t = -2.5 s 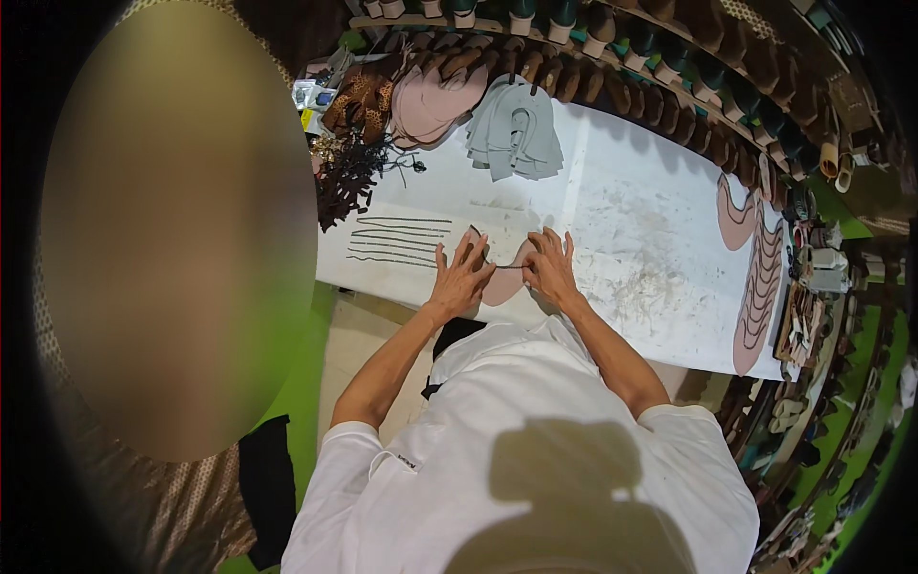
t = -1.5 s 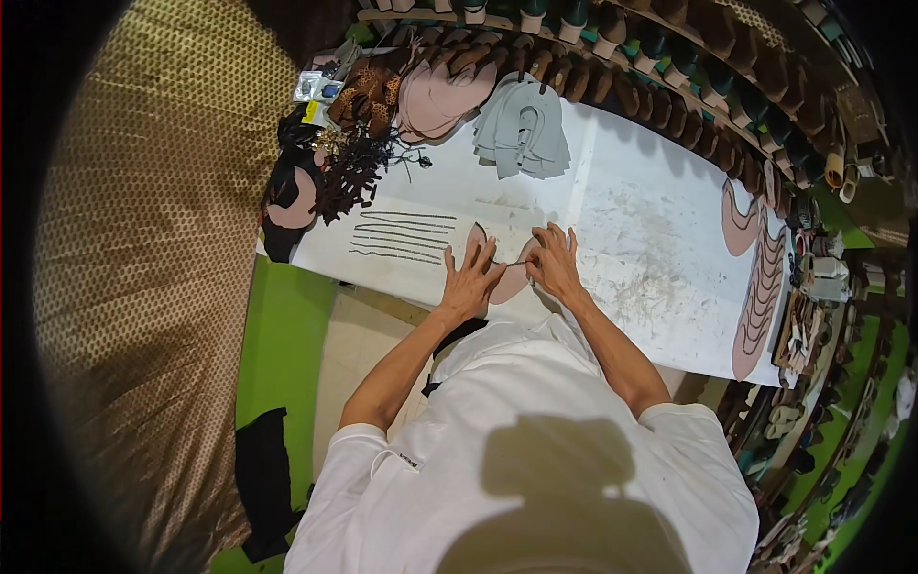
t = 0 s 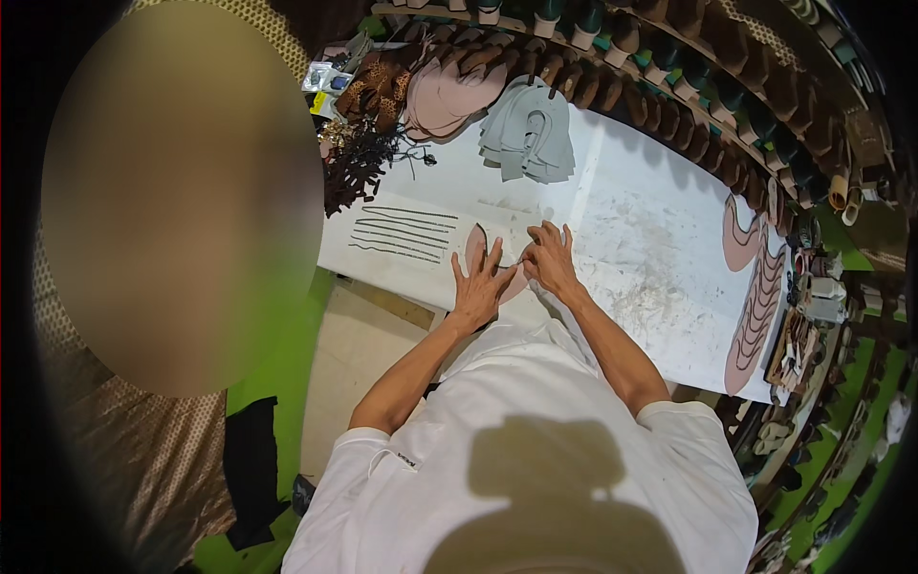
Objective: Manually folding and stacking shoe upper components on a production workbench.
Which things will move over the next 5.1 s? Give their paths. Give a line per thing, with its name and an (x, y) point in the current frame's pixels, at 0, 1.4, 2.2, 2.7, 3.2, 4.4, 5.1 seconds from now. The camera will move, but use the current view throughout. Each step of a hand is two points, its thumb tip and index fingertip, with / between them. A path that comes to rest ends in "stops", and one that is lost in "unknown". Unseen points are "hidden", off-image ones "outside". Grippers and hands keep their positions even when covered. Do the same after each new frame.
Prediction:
thin black trim strip: (516, 263) (522, 257) (522, 255) (522, 254) (527, 250) stops
left hand: (498, 288)/(514, 269) (503, 285)/(518, 270) (502, 288)/(520, 262) (505, 287)/(521, 264) (509, 284)/(522, 260) (515, 273)/(526, 252) (514, 274)/(527, 253)
right hand: (529, 265)/(528, 261) (533, 255)/(533, 252) (530, 252)/(531, 251) (531, 253)/(532, 250) (536, 250)/(542, 249) (535, 252)/(540, 248) (537, 243)/(542, 241)

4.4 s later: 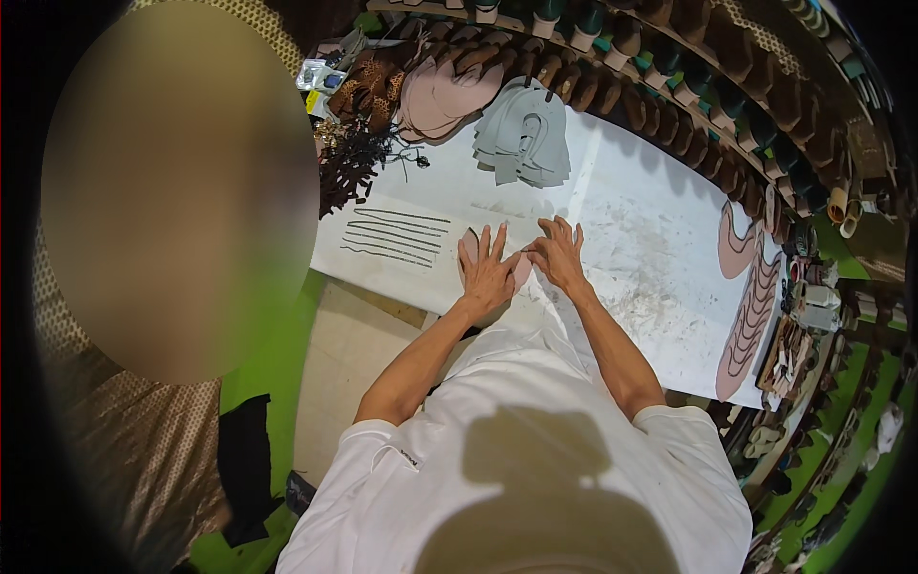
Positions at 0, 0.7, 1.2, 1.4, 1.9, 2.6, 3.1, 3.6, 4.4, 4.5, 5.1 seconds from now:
pink U-shaped shoe upper: (518, 278) (518, 278) (518, 278) (518, 278) (518, 278) (518, 278) (518, 278) (518, 278) (518, 278) (511, 319) (556, 353)
thin black trim strip: (524, 251) (523, 250) (526, 249) (527, 248) (526, 247) (496, 271) (496, 271) (496, 271) (496, 271) (495, 273) (511, 273)
left hand: (508, 277)/(520, 256) (506, 278)/(520, 256) (509, 277)/(525, 252) (511, 277)/(525, 253) (511, 277)/(526, 252) (484, 288)/(485, 268) (482, 291)/(483, 268) (482, 291)/(482, 264) (470, 272)/(455, 252) (467, 265)/(460, 258) (478, 275)/(467, 272)
right hand: (529, 256)/(533, 252) (530, 247)/(536, 244) (532, 247)/(537, 244) (538, 251)/(540, 247) (535, 245)/(539, 241) (529, 260)/(526, 249) (527, 265)/(521, 244) (514, 284)/(502, 269) (522, 280)/(534, 265) (519, 277)/(527, 269) (549, 266)/(551, 267)

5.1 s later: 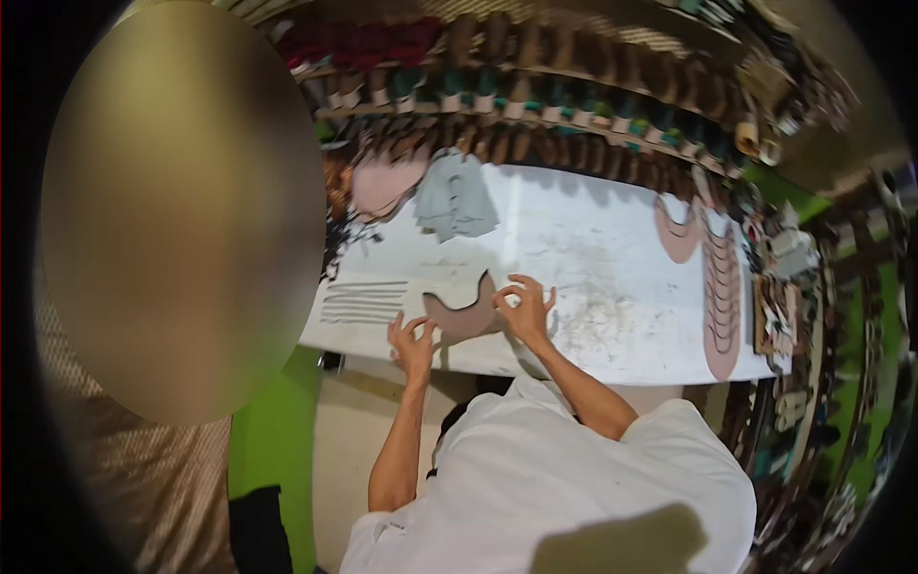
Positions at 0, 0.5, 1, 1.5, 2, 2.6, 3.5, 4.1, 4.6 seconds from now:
pink U-shaped shoe upper: (462, 320) (606, 404) (689, 368) (706, 278) (689, 255) (677, 257) stops
thin black trim strip: (459, 309) (563, 358) (652, 342) (677, 274) (674, 251) stops
left hand: (436, 322)/(429, 323) (529, 359)/(499, 342) (614, 337)/(608, 334) (641, 272)/(636, 270) (634, 247)/(629, 249) (632, 250)/(625, 246) (515, 325)/(494, 307) (393, 346)/(375, 328) (378, 282)/(366, 259)
right hand: (495, 299)/(499, 301) (593, 350)/(595, 350) (671, 341)/(671, 340) (690, 279)/(691, 279) (684, 256)/(685, 257) (685, 257)/(687, 254) (567, 295)/(569, 287) (450, 288)/(452, 280) (406, 208)/(410, 202)

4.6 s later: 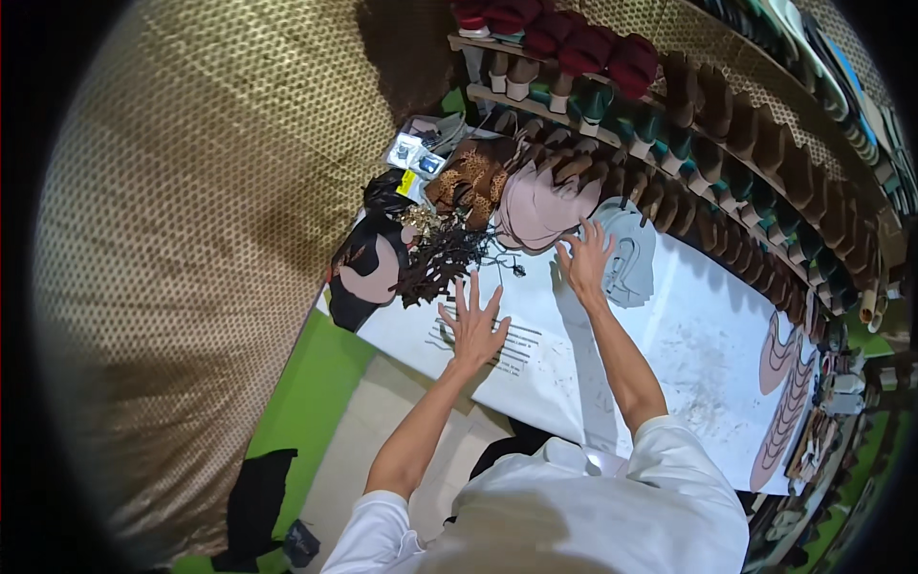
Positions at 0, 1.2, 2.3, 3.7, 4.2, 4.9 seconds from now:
pink U-shaped shoe upper: (542, 208) (600, 149) (584, 382) (561, 388) stops
thin black trim strip: (505, 321) (505, 321) (498, 321) (579, 394) (568, 385) (576, 391)
left hand: (507, 321)/(499, 290) (527, 271)/(532, 234) (488, 350)/(492, 328) (540, 370)/(538, 365) (526, 356)/(540, 345) (524, 354)/(541, 342)
right hand: (559, 247)/(564, 242) (615, 187)/(617, 180) (550, 351)/(553, 346) (610, 421)/(614, 420) (594, 400)/(599, 395) (556, 366)/(559, 366)

